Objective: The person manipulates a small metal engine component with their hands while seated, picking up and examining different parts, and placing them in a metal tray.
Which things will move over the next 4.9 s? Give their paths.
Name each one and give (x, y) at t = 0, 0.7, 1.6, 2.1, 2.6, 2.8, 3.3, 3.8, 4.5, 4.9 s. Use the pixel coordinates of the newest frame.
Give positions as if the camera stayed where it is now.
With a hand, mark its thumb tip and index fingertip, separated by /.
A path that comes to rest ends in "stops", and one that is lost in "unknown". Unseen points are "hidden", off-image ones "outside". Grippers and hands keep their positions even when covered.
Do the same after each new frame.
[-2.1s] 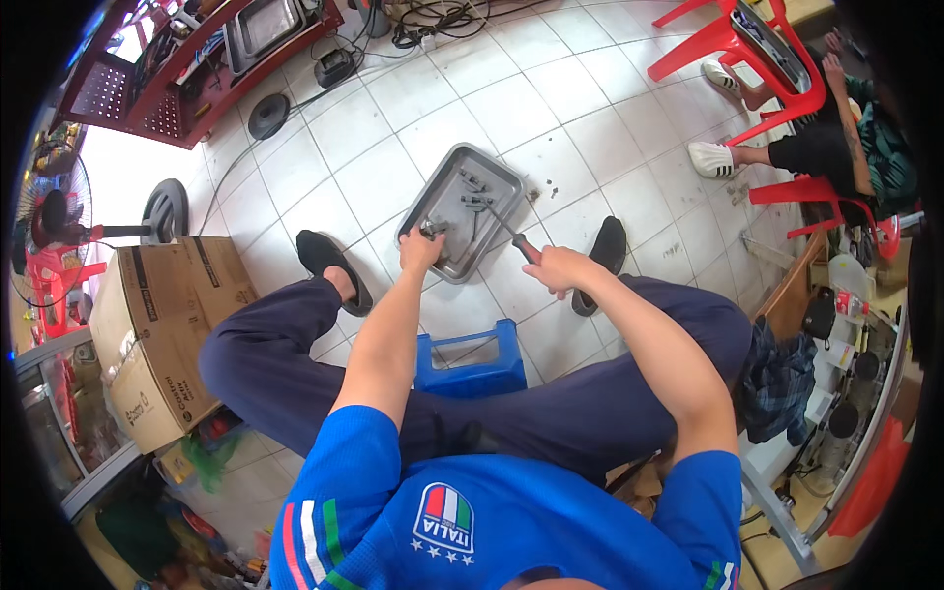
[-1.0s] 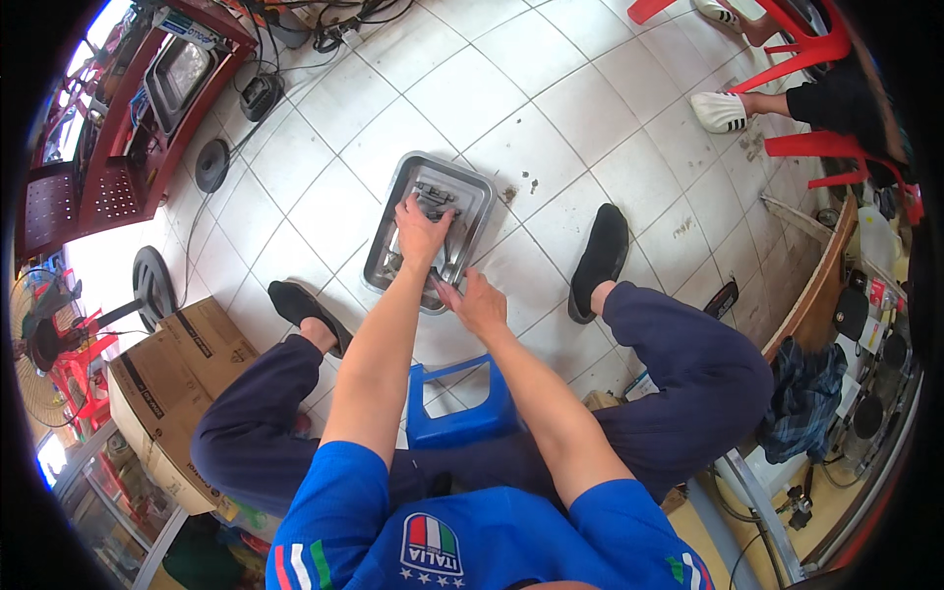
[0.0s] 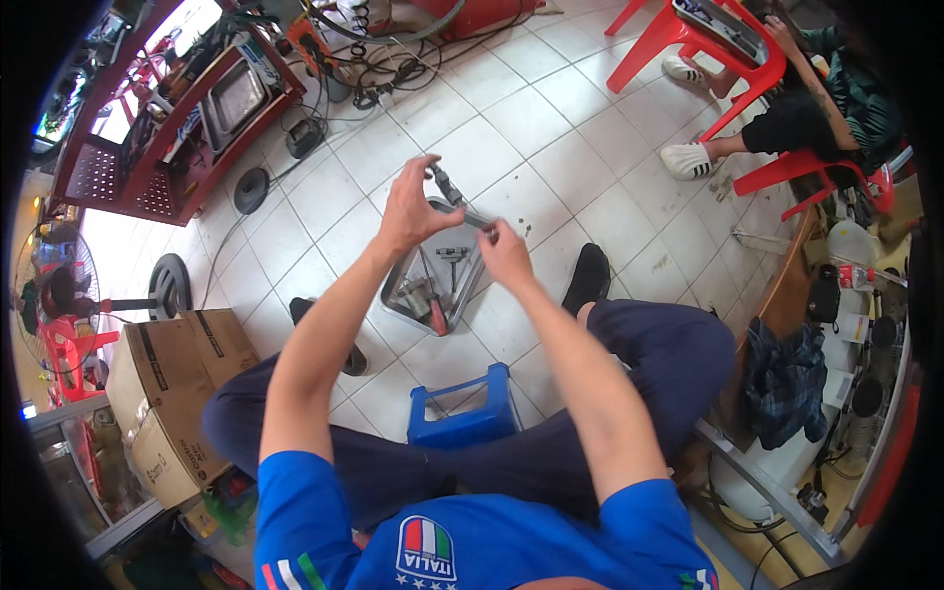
dark metal chain breaker tool body: (447, 189) (392, 236) (442, 184) (440, 184) (449, 188) (453, 187) (448, 193) (447, 197) stops
dark threaded bolt: hidden (389, 196) (419, 174) (410, 181) (419, 187) (411, 185) (404, 191) (402, 197) (397, 202) (410, 201)
left hand: (460, 209)/(437, 157) (417, 275)/(385, 173) (417, 206)/(410, 165) (405, 194)/(400, 156) (412, 198)/(407, 147) (414, 186)/(405, 140) (413, 195)/(403, 138) (405, 193)/(398, 141) (398, 194)/(395, 142) (398, 201)/(395, 146)
right hand: (478, 233)/(487, 230) (404, 267)/(396, 246) (478, 144)/(457, 220) (483, 131)/(471, 221) (482, 147)/(465, 217) (483, 149)/(467, 216) (474, 152)/(461, 211) (476, 154)/(461, 218) (473, 159)/(465, 227) (472, 159)/(465, 226)

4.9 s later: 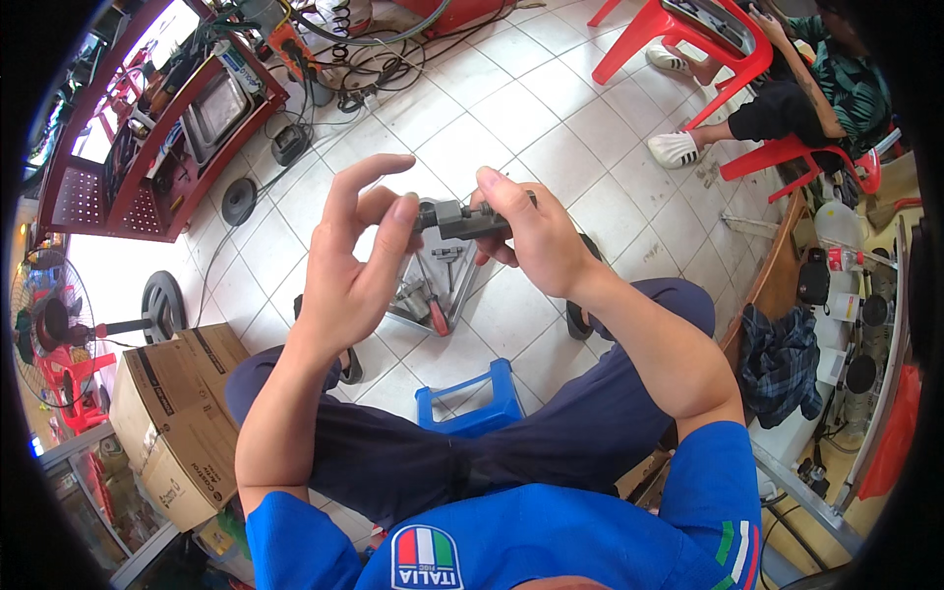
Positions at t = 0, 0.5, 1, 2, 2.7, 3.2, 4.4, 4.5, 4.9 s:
dark metal chain breaker tool body: (470, 223) (468, 225) (468, 225) (439, 201) stops
dark threaded bolt: (423, 215) (422, 218) (418, 216) (388, 211) stops
left hand: (412, 216)/(405, 159) (410, 213)/(401, 158) (421, 225)/(406, 161) (429, 226)/(421, 187) (427, 233)/(422, 193) (424, 226)/(417, 188) stops
right hand: (484, 170)/(476, 236) (481, 175)/(474, 236) (482, 175)/(474, 238) (497, 138)/(487, 186) (484, 168)/(487, 196) (489, 161)/(485, 185) (486, 176)/(478, 179) stops

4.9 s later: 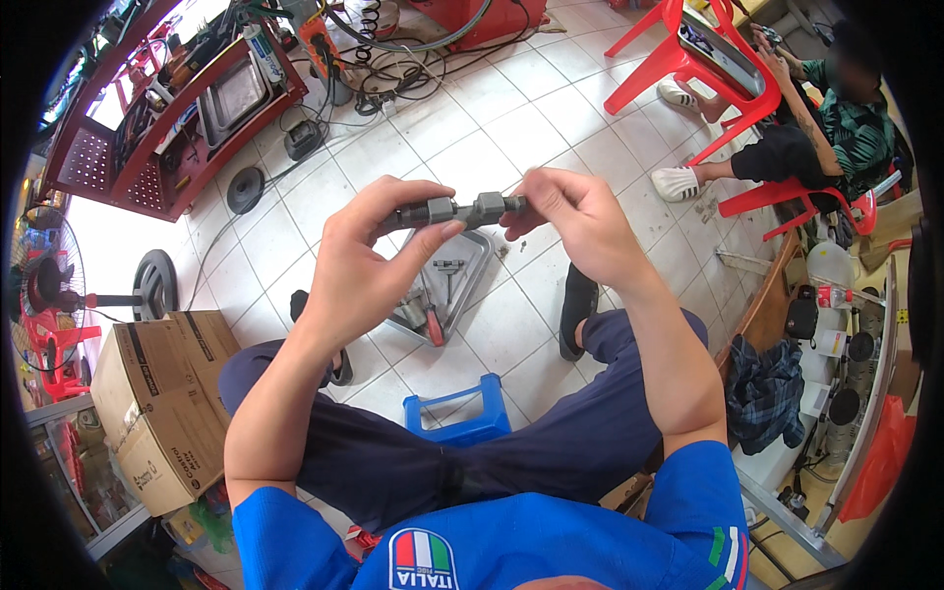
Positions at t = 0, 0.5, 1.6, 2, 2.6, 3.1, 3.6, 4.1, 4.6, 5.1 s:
dark threaded bolt: (411, 215) hidden (408, 211) (409, 214) (411, 213) (408, 214) (416, 218) (431, 212) stops
right hand: (516, 192)/(505, 192) (514, 197)/(508, 177) (509, 202)/(504, 187) (511, 199)/(503, 192) (510, 196)/(504, 187) (505, 206)/(503, 189) (499, 215)/(489, 195) (499, 217)/(486, 201) (493, 211)/(479, 202) (491, 212)/(479, 203)

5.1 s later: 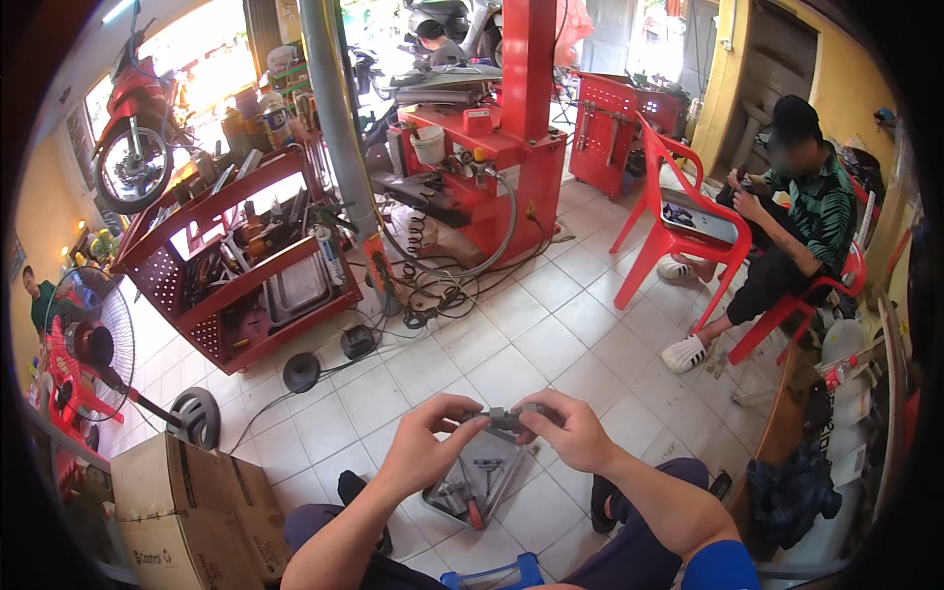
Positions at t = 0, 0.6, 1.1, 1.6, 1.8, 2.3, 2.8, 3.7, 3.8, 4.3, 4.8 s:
dark metal chain breaker tool body: (516, 422) (508, 415) (505, 415) (499, 414) (504, 417) (510, 417) (516, 415) stops
dark threaded bolt: (479, 416) (473, 416) (449, 412) (444, 417) (465, 417) (474, 414) (478, 413) stops
left hand: (481, 419)/(475, 407) (469, 418)/(468, 404) (446, 409)/(452, 408) (446, 412)/(454, 413) (468, 419)/(471, 411) (477, 421)/(477, 410) (483, 428)/(480, 405) (483, 419)/(480, 399) (485, 420)/(480, 399) (488, 421)/(485, 404) (487, 420)/(482, 393)

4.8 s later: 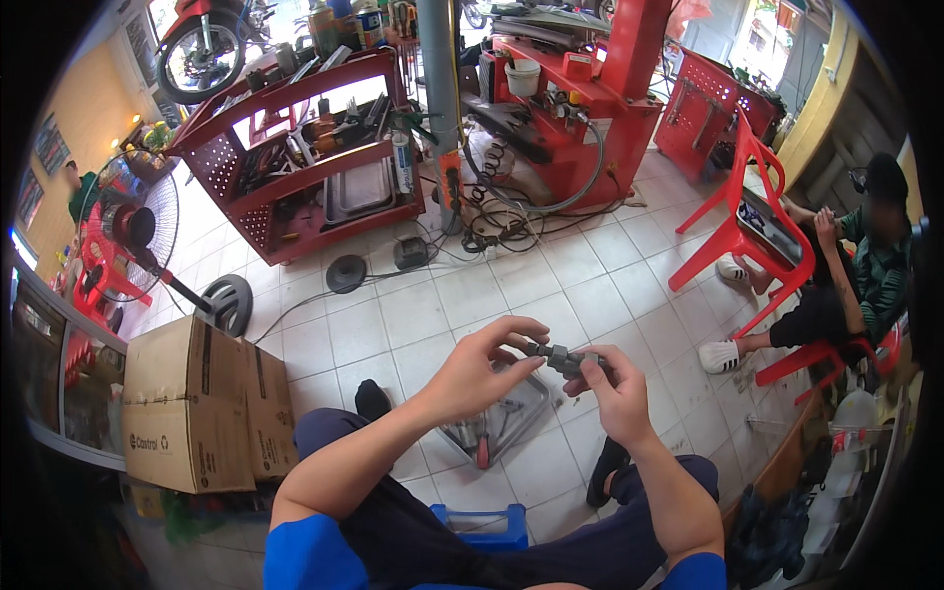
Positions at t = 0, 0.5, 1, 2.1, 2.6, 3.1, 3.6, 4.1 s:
left hand: (542, 358)/(542, 330) (534, 364)/(531, 332) (527, 341)/(527, 329) (531, 362)/(533, 326) (532, 357)/(530, 312) (531, 363)/(531, 315) (528, 368)/(522, 322) (531, 367)/(530, 320)

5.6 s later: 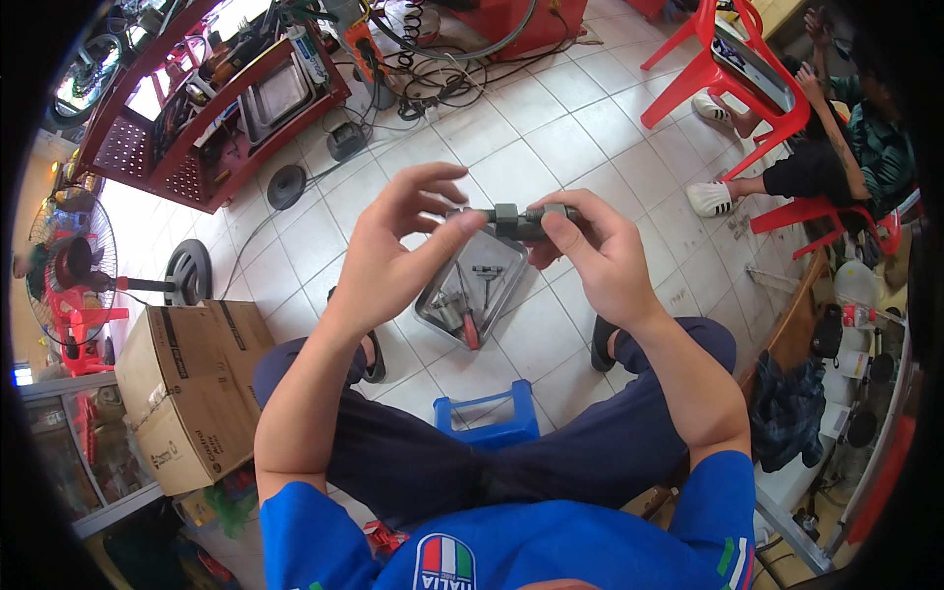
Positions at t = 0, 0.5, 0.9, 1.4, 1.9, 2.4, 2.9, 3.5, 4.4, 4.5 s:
left hand: (471, 218)/(461, 173) (466, 220)/(456, 171) (467, 216)/(457, 171) (467, 220)/(457, 168) (469, 218)/(457, 167) (468, 217)/(465, 174) (470, 217)/(468, 175) (464, 213)/(469, 179) (459, 204)/(471, 195) (462, 209)/(470, 192)

